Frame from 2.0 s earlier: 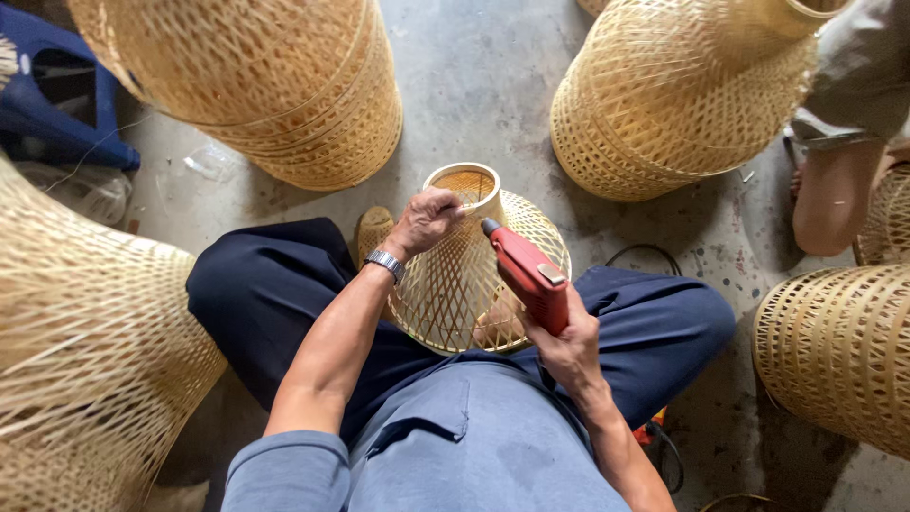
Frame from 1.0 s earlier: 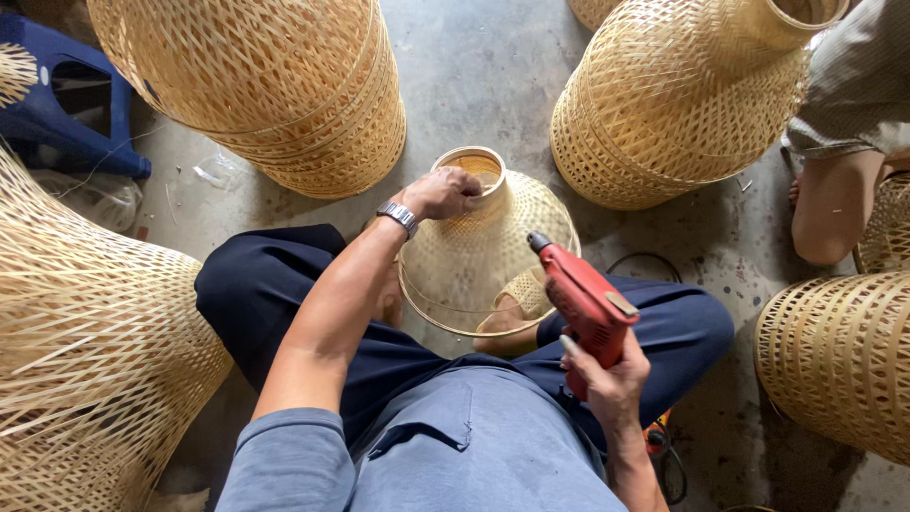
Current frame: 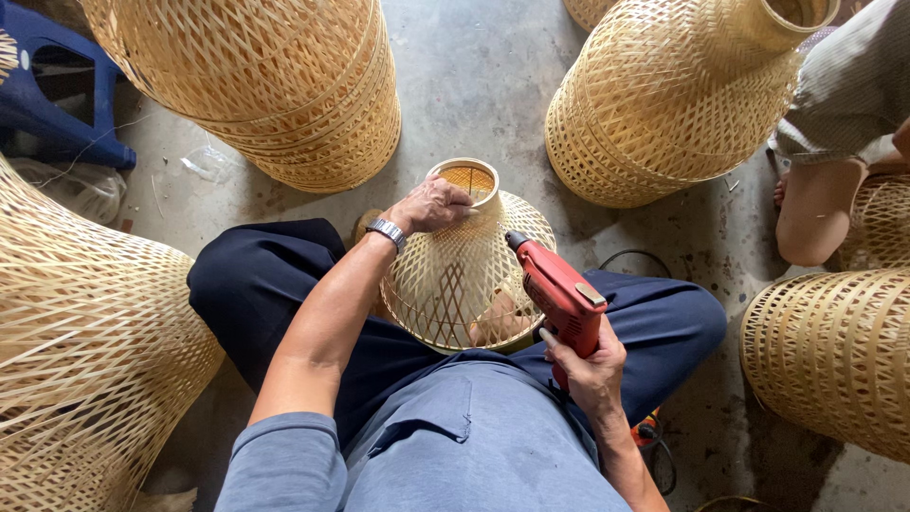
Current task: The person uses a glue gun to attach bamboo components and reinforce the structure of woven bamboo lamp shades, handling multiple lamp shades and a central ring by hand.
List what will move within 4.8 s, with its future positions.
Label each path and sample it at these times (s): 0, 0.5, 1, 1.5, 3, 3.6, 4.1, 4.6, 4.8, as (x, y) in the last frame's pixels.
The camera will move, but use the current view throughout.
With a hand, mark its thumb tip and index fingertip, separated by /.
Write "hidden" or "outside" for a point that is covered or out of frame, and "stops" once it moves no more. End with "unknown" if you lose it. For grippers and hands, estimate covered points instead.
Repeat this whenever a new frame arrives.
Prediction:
red electric drill: (560, 294) (562, 294) (548, 291) (528, 290) (527, 289) (525, 287) (531, 283) (661, 319) (695, 334)
woven bamboo lamp shade: (466, 259) (474, 256) (469, 258) (473, 261) (474, 261) (475, 262) (479, 259) (485, 212) (512, 154)
left hand: (472, 214)/(470, 212) (473, 212)/(473, 211) (469, 209)/(466, 210) (465, 209)/(458, 208) (468, 211)/(459, 209) (467, 212)/(461, 211) (468, 217)/(462, 214) (472, 200)/(466, 193) (508, 148)/(505, 147)
right hand: (548, 337)/(563, 308) (549, 337)/(566, 306) (539, 336)/(552, 302) (524, 332)/(549, 285) (519, 326)/(543, 286) (518, 322)/(544, 279) (524, 321)/(547, 282) (638, 357)/(656, 324) (674, 367)/(686, 336)

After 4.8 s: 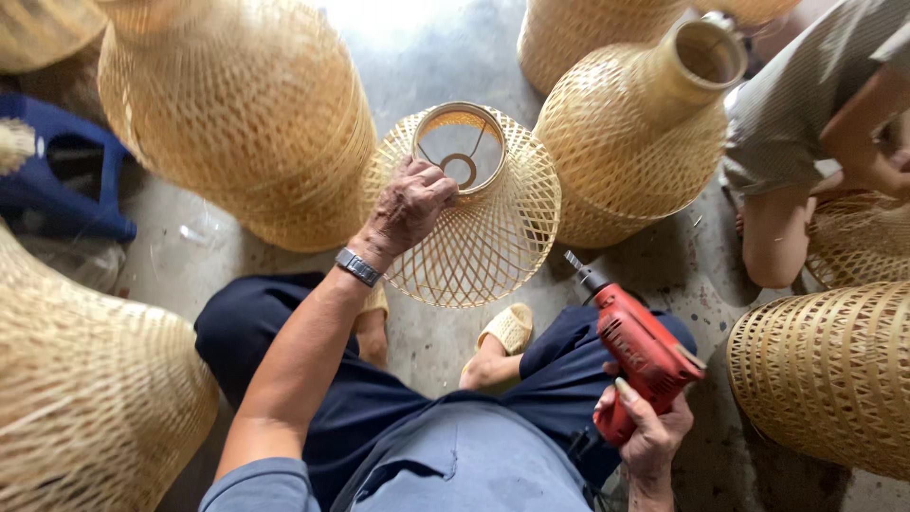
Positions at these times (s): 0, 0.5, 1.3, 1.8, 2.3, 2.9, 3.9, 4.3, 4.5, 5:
red electric drill: (641, 351) (631, 347) (602, 350) (605, 348) (620, 343) (579, 326) (585, 334) (590, 329) (616, 332) (689, 351)
woven bamboo lamp shade: (461, 203) (622, 91) (700, 89) (660, 124) (653, 114) stops
woven bamboo lamp shade: (225, 97) (225, 97) (225, 97) (225, 97) (225, 97) (225, 97) (248, 93) (238, 11) (311, 49) (459, 102)
left hand: (452, 199)/(449, 198) (660, 29)/(654, 33) (767, 26)/(772, 32) (695, 78)/(718, 66) (422, 25)/(413, 7) (189, 32)/(178, 1) (200, 35)/(187, 10) outside outside (453, 172)/(454, 182)
right hand: (626, 385)/(634, 354) (624, 377)/(614, 361) (598, 383)/(597, 358) (599, 381)/(597, 360) (618, 373)/(605, 358) (591, 357)/(569, 346) (593, 363)/(580, 346) (600, 363)/(582, 346) (621, 369)/(594, 346) (673, 389)/(664, 355)

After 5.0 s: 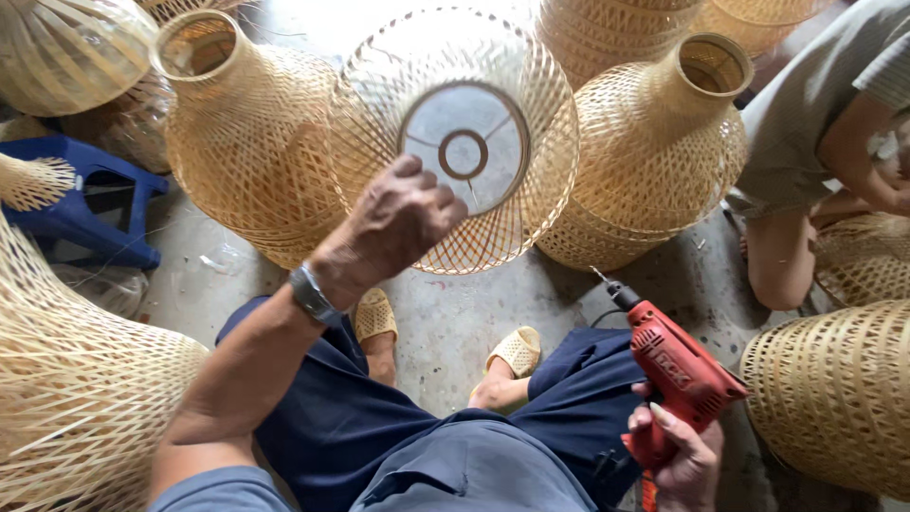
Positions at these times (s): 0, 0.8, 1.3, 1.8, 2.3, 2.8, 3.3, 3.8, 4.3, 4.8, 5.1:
red electric drill: (678, 373) (576, 353) (535, 337) (501, 335) (496, 336) (486, 341) (481, 334) (503, 335) (501, 332) (491, 334) (488, 329)
woven bamboo lamp shade: (454, 142) (463, 293) (456, 320) stops
left hand: (446, 205)/(446, 214) (448, 273)/(446, 271) (446, 286)/(442, 278) (446, 274)/(439, 270) (448, 274)/(437, 274) stops
right hand: (663, 410)/(655, 377) (563, 402)/(571, 364) (525, 385)/(533, 361) (503, 374)/(516, 331) (498, 376)/(509, 331) (492, 380)/(511, 333) (488, 374)/(507, 325) (502, 373)/(518, 330) (497, 369)/(512, 327) (489, 364)/(507, 326) (488, 361)/(504, 318)

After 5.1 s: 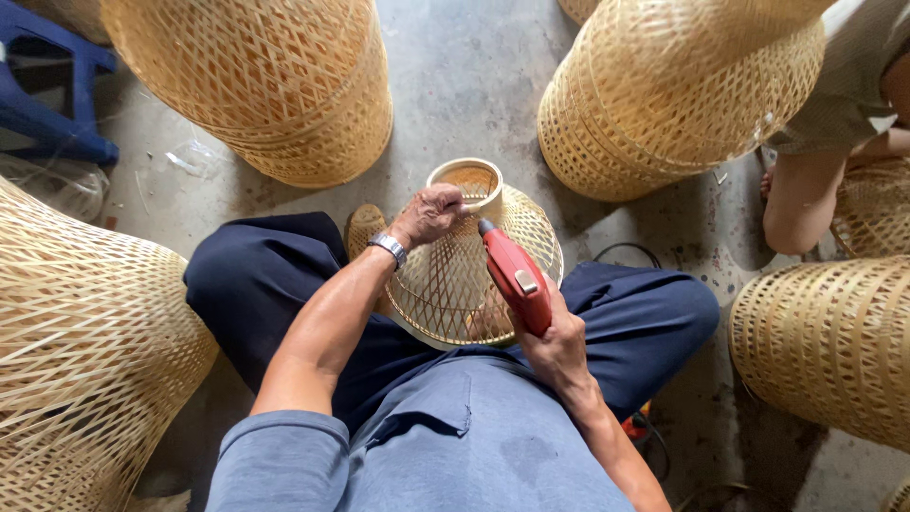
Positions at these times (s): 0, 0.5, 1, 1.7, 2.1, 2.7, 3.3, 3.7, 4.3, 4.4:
red electric drill: (516, 277) (587, 305) (569, 305) (536, 287) (526, 283) (519, 279) (513, 279) (520, 280) (530, 278) (530, 278)
woven bamboo lamp shade: (471, 256) (471, 258) (482, 241) (466, 254) stops
left hand: (466, 208)/(453, 209) (504, 188)/(469, 195) (460, 212)/(469, 209) (466, 207)/(462, 206) (467, 206)/(452, 205) stops
right hand: (512, 311)/(536, 268) (566, 345)/(589, 323) (553, 349)/(576, 315) (528, 329)/(551, 284) (518, 323)/(541, 277) (517, 317)/(537, 273) (511, 313)/(536, 271) (518, 319)/(540, 275) (523, 314)/(544, 273) (522, 313)/(544, 273)

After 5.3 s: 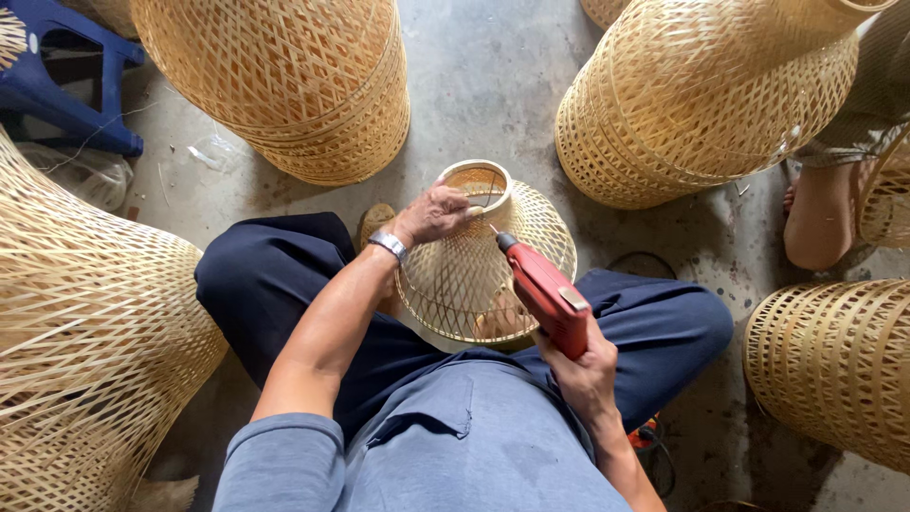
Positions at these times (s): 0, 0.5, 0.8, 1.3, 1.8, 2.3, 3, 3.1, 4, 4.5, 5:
red electric drill: (547, 294) (606, 313) (581, 304) (562, 291) (552, 285) (549, 285) (530, 282) (528, 281) (511, 277) (536, 281) (534, 278)
left hand: (475, 211)/(466, 216) (504, 189)/(492, 185) (472, 216)/(481, 213) (481, 200)/(477, 202) (478, 204)/(475, 199) (472, 203)/(469, 206) (474, 201)/(468, 198) (474, 201)/(468, 198) (472, 196)/(466, 198) (473, 203)/(465, 199) (471, 204)/(467, 201)
right hand: (539, 336)/(556, 297) (583, 354)/(606, 323) (564, 343)/(582, 315) (548, 337)/(564, 310) (541, 332)/(556, 297) (538, 329)/(559, 290) (522, 324)/(549, 280) (523, 324)/(549, 279) (510, 313)/(539, 274) (526, 319)/(549, 283) (524, 315)/(545, 279)

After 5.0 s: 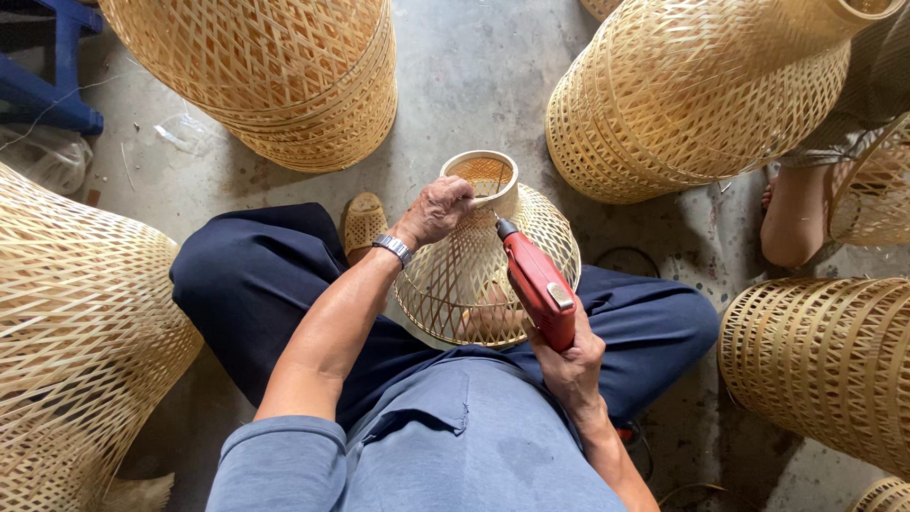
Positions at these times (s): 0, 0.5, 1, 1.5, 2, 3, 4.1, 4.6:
red electric drill: (539, 286) (532, 280) (560, 298) (677, 344) (675, 342) (645, 330) (615, 325) (587, 316)
woven bamboo lamp shade: (485, 253) (483, 254) (487, 251) (494, 189) (581, 63) (754, 71) (753, 101) (753, 101)
left hand: (471, 205)/(467, 202) (473, 203)/(468, 202) (474, 208)/(468, 202) (497, 183)/(496, 175) (645, 129)/(656, 121) outside outside outside
right hand: (527, 323)/(550, 288) (523, 314)/(552, 275) (546, 339)/(570, 303) (648, 379)/(667, 352) (665, 372)/(652, 352) (639, 365)/(631, 342) (598, 354)/(592, 335) (578, 348)/(575, 333)

